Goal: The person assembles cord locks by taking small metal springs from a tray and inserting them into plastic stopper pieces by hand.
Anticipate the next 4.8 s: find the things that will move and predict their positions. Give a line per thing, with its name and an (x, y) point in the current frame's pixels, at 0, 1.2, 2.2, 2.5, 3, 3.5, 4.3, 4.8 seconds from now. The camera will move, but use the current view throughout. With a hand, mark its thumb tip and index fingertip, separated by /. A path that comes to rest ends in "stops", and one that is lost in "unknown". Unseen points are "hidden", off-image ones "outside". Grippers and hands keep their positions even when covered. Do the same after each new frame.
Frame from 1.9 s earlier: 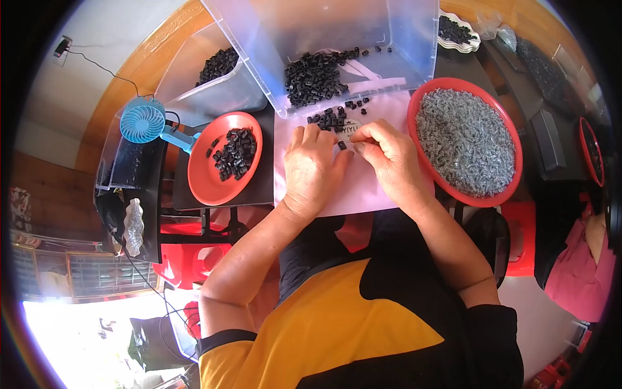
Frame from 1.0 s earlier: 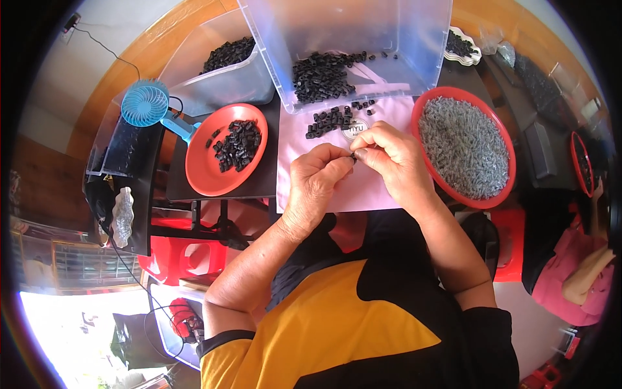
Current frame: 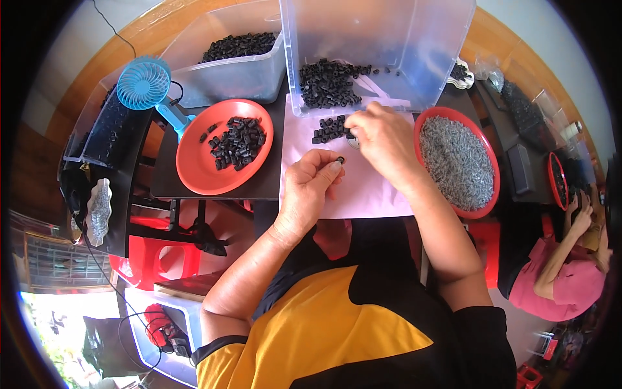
black plastic cord lock body: (340, 159) (336, 158) (347, 168) (345, 168) (349, 165) (349, 169) hidden hidden
left hand: (337, 164)/(340, 161) (333, 163)/(337, 160) (341, 171)/(344, 170) (342, 168)/(344, 169) (345, 170)/(347, 169) (346, 171)/(348, 172) (340, 174)/(349, 171) (280, 156)/(287, 156)
right hand: (358, 132)/(351, 126) (355, 137)/(355, 137) (351, 160)/(349, 158) (351, 169)/(342, 162) (357, 165)/(347, 161) (350, 165)/(346, 167) (341, 181)/(341, 162) (373, 163)/(370, 145)

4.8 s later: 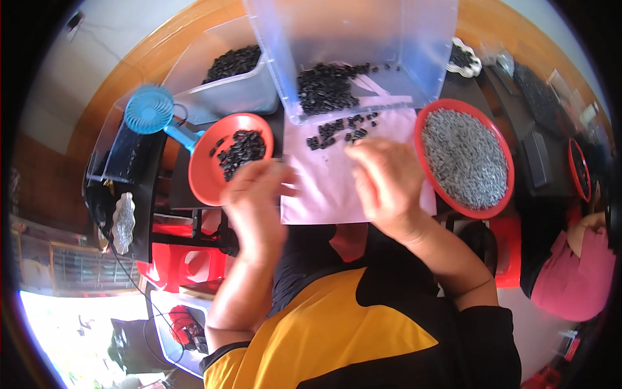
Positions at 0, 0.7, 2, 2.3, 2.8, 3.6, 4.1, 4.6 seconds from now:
small metal spring: hidden hidden (464, 130) (468, 132) (466, 135) (463, 146) (444, 149) (397, 159)
left hand: (275, 167)/(283, 166) (344, 146)/(345, 138) (344, 148)/(345, 144) (347, 154)/(351, 150) (373, 164)/(376, 158) (454, 153)/(453, 152) (435, 159)/(435, 150) (393, 169)/(388, 166)
right hand: (364, 167)/(356, 150) (467, 158)/(465, 156) (469, 130)/(466, 131) (473, 131)/(470, 132) (472, 135)/(469, 134) (468, 142)/(465, 139) (455, 145)/(450, 143) (406, 155)/(402, 152)

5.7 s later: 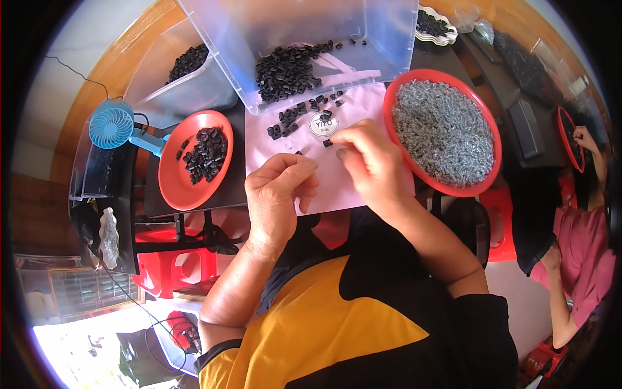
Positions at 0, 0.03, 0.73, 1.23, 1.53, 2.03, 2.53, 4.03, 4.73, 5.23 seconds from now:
black plastic cord lock body: (328, 143) (328, 143) (325, 142) (341, 151) (334, 160) stops
small metal spring: hidden hidden (369, 131) (346, 146) hidden hidden hidden hidden hidden hidden
left hand: (306, 163)/(310, 165) (306, 160)/(310, 163) (325, 153)/(323, 142) (340, 158)/(337, 154) (331, 161)/(333, 159) (327, 162)/(334, 158) (326, 162)/(332, 159) (323, 163)/(329, 160) (328, 165)/(333, 164) (331, 165)/(333, 166)
right hand: (347, 153)/(340, 142) (343, 154)/(340, 142) (378, 132)/(375, 127) (353, 146)/(354, 147) (348, 159)/(343, 155) (343, 166)/(339, 157) (345, 101)/(346, 98) (333, 151)/(320, 140) (340, 155)/(326, 152) (339, 152)/(323, 155)

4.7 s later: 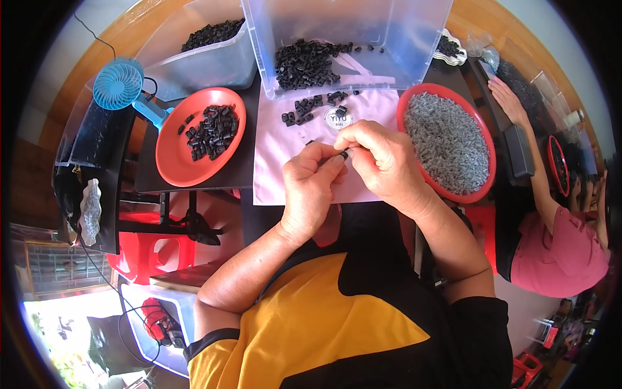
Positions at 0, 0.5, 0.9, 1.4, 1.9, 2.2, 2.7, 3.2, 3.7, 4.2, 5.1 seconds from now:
left hand: (340, 159)/(344, 159) (342, 159)/(344, 160) (348, 152)/(350, 154) (324, 156)/(330, 155) (319, 166)/(326, 163) (316, 170)/(322, 165) (309, 181)/(312, 178) (305, 180)/(313, 184) (335, 171)/(336, 175) (340, 161)/(343, 161) (347, 157)/(348, 159)
right hand: (355, 150)/(346, 144) (356, 146)/(342, 146) (359, 149)/(350, 145) (332, 159)/(334, 148) (324, 168)/(334, 157) (327, 178)/(345, 164) (332, 181)/(342, 169) (332, 186)/(340, 177) (357, 164)/(358, 160) (358, 152)/(354, 150) (355, 142)/(346, 130)

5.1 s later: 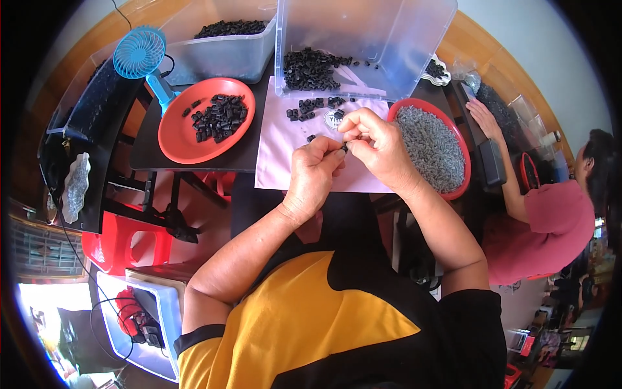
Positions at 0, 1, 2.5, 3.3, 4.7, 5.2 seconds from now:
left hand: (343, 153)/(343, 156) (344, 141)/(345, 144) (334, 133)/(340, 133) (335, 134)/(342, 137) (346, 143)/(349, 148) (338, 144)/(345, 143)
right hand: (352, 140)/(346, 128) (358, 132)/(347, 123) (349, 139)/(338, 122) (351, 137)/(340, 123) (360, 139)/(352, 137) (343, 150)/(338, 135)

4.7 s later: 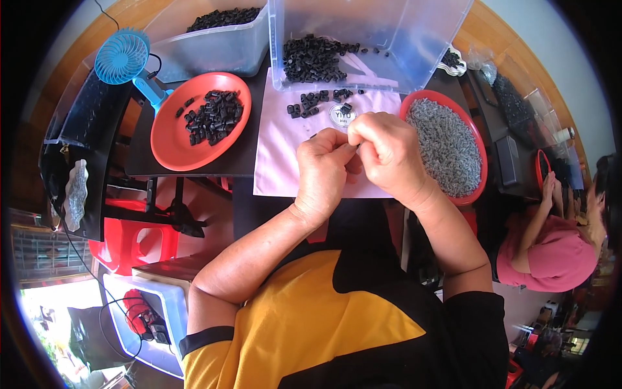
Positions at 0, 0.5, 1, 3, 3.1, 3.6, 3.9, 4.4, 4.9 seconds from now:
left hand: (353, 143)/(357, 148) (345, 144)/(352, 142) (351, 148)/(358, 147) (348, 151)/(359, 159) (348, 152)/(358, 159) (347, 149)/(355, 157) (348, 149)/(357, 156) (344, 152)/(350, 157) (351, 151)/(356, 155)
right hand: (368, 139)/(360, 138) (349, 151)/(344, 136) (353, 153)/(352, 138) (367, 158)/(363, 144) (366, 159)/(362, 145) (365, 158)/(362, 147) (364, 158)/(364, 147) (361, 158)/(357, 149) (374, 149)/(369, 142)

